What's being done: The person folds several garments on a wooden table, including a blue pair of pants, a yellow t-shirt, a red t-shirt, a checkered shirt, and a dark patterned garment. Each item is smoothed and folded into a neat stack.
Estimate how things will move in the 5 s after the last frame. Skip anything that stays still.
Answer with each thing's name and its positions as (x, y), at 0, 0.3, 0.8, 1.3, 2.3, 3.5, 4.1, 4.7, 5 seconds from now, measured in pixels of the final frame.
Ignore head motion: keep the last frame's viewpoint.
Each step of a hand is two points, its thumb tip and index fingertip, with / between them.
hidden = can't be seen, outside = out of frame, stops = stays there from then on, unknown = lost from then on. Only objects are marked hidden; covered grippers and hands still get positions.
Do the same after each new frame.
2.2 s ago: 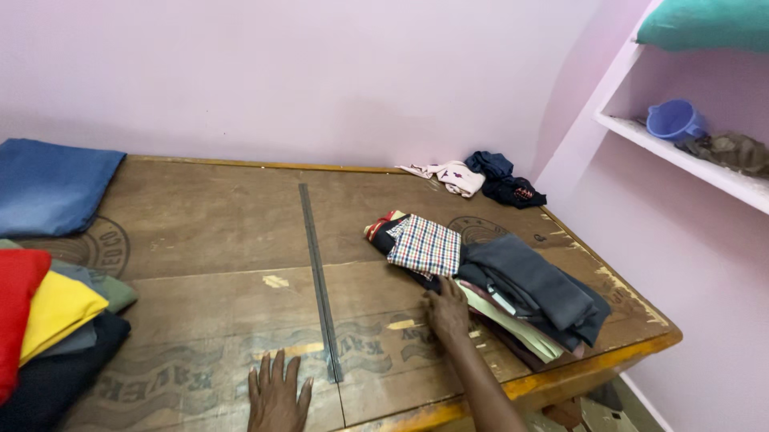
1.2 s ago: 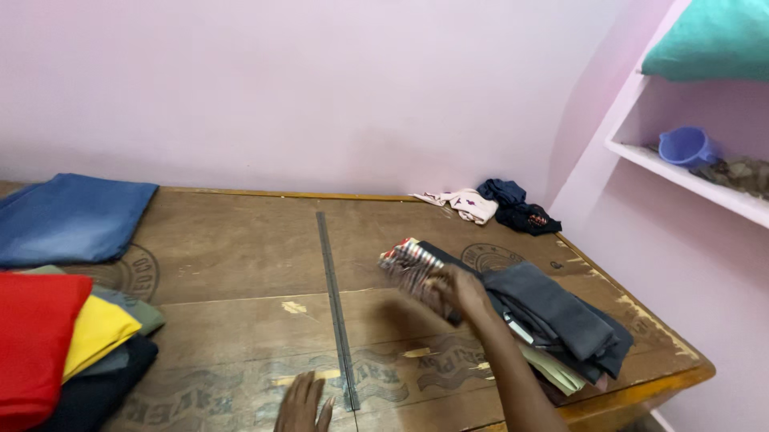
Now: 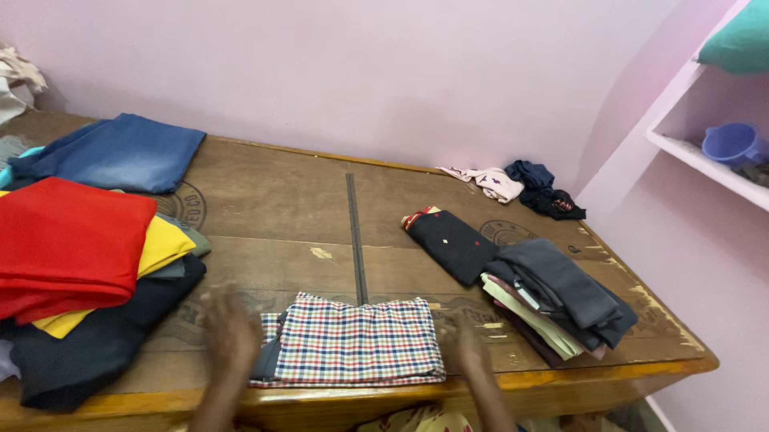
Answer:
checkered shirt: (351, 343) (351, 343) (351, 343) (350, 338) (414, 335) (359, 345) (352, 335) stops
left hand: (261, 315)/(243, 299) (369, 334)/(362, 311) (325, 326)/(308, 304) (276, 340)/(259, 350) (296, 333)/(284, 321) (317, 345)/(314, 324) (277, 267)/(279, 242) (272, 297)/(264, 272) (322, 308)/(315, 284)
right hand: (458, 315)/(450, 316) (351, 345)/(354, 313) (409, 312)/(413, 296) (358, 333)/(374, 307) (534, 311)/(538, 307) (397, 342)/(402, 320) (392, 337)/(395, 317) (389, 338)/(393, 316) (385, 335)/(390, 316)

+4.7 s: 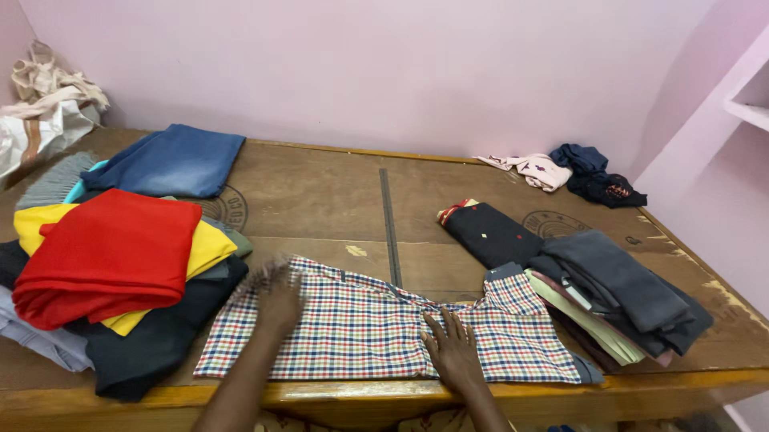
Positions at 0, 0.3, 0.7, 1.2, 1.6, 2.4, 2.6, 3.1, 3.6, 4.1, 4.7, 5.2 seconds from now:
left hand: (308, 296)/(300, 271) (357, 307)/(349, 283) (397, 323)/(387, 299) (330, 314)/(313, 288) (303, 315)/(278, 295) (311, 320)/(293, 295) (269, 320)/(242, 300) (387, 337)/(380, 312) (327, 287)/(315, 267) (299, 275)/(283, 253) (382, 329)/(365, 303) (385, 328)/(366, 304)
right hand: (425, 336)/(428, 314) (420, 333)/(426, 314) (408, 334)/(419, 304) (504, 321)/(518, 304) (509, 318)/(534, 307) (509, 333)/(532, 320) (530, 336)/(557, 330) (387, 336)/(392, 310) (389, 328)/(395, 305) (389, 324)/(395, 303) (403, 324)/(406, 306) (516, 298)/(539, 294)

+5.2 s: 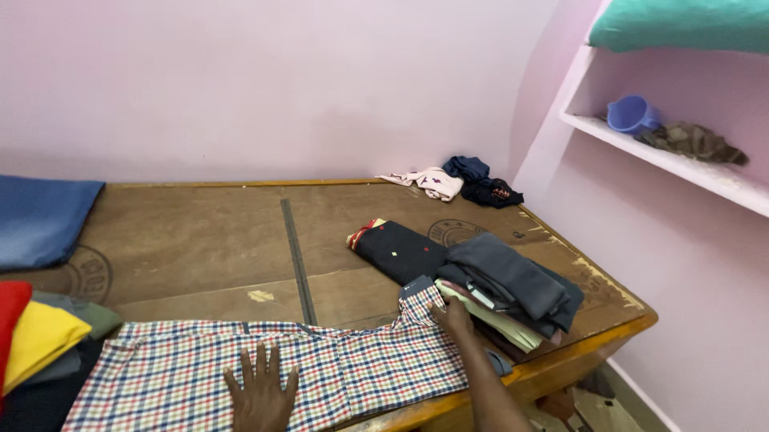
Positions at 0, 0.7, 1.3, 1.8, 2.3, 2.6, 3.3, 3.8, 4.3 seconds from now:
checkered shirt: (294, 370) (289, 370) (289, 375) (283, 382) (279, 378) (279, 377) (279, 372) (301, 370) (289, 382)
left hand: (294, 369)/(269, 347) (291, 369)/(266, 346) (291, 369)/(269, 347) (292, 369)/(270, 346) (290, 368)/(268, 345) (292, 368)/(271, 346) (290, 368)/(270, 344) (264, 369)/(260, 356) (153, 349)/(157, 316)
right hand: (426, 304)/(446, 295) (440, 332)/(431, 331) (437, 307)/(439, 297) (403, 324)/(401, 307) (400, 324)/(406, 309) (479, 341)/(498, 356) (452, 330)/(455, 328) (452, 338)/(472, 342) (453, 351)/(472, 364)

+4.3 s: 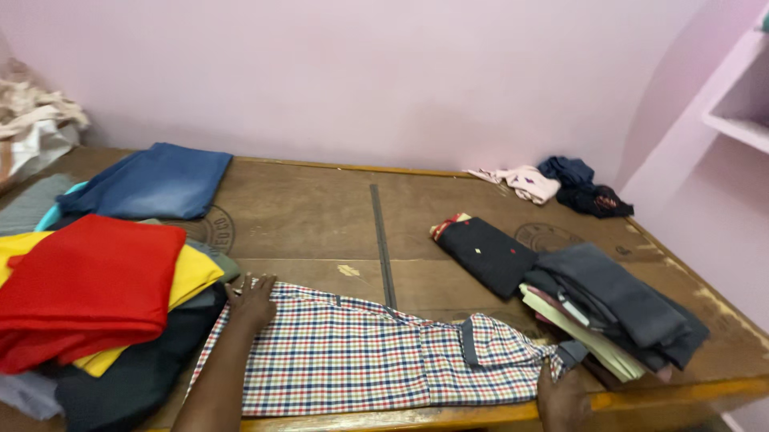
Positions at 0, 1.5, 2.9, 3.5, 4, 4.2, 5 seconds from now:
checkered shirt: (375, 355) (322, 344) (320, 350) (320, 350) (336, 351) (374, 361) (347, 356)
left hand: (267, 302)/(271, 275) (234, 326)/(232, 310) (324, 312)/(319, 290) (315, 315)/(298, 295) (332, 321)/(314, 298) (373, 339)/(356, 309) (295, 319)/(301, 306)
right hand: (543, 361)/(562, 379) (275, 351)/(287, 319) (347, 336)/(358, 315) (378, 334)/(382, 314) (417, 338)/(414, 341) (457, 334)/(466, 327) (332, 327)/(346, 314)

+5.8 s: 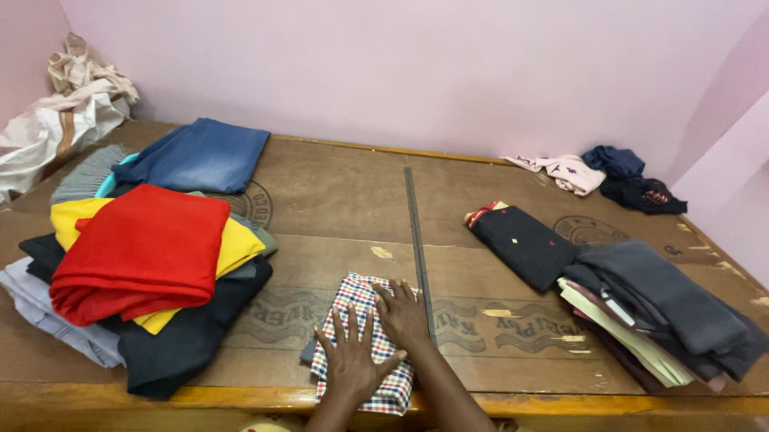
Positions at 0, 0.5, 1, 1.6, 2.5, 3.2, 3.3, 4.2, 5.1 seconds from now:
checkered shirt: (365, 342) (365, 342) (365, 342) (365, 342) (365, 342) (365, 342) (368, 337) (402, 353) (221, 154)
left hand: (404, 355)/(367, 316) (408, 390)/(372, 324) (411, 394)/(373, 323) (411, 390)/(365, 328) (410, 399)/(383, 337) (411, 402)/(382, 335) (408, 402)/(381, 334) (354, 370)/(377, 363) (203, 174)/(186, 154)
right hand: (376, 297)/(376, 283) (389, 274)/(393, 260) (409, 301)/(426, 282) (355, 316)/(350, 294) (361, 273)/(365, 258) (406, 313)/(433, 292) (394, 331)/(433, 308) (421, 352)/(423, 317) (410, 355)/(408, 350)

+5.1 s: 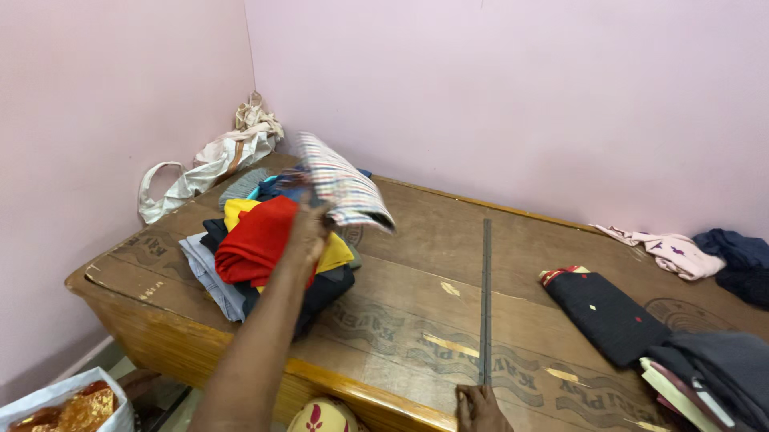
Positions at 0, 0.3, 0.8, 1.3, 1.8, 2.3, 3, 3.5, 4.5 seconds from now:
checkered shirt: (342, 186) (305, 219) stops
black garment with red and cream diamond pattern: (603, 313) (603, 313) (603, 313) (603, 313) (603, 309) (545, 335) (495, 356) (466, 359) (469, 373)
left hand: (328, 198)/(319, 183) (353, 282)/(341, 271) outside (488, 401)/(498, 376) (456, 406)/(451, 381) (453, 403)/(452, 381) (389, 337)/(383, 334) (420, 377)/(395, 333) (353, 355)/(324, 340)
right hand: (462, 394)/(461, 390) (460, 396)/(459, 389) (466, 400)/(465, 396) (514, 392)/(515, 381) (600, 352)/(618, 340) (528, 394)/(523, 380) (437, 412)/(423, 401) (508, 377)/(544, 358) (606, 417)/(644, 417)

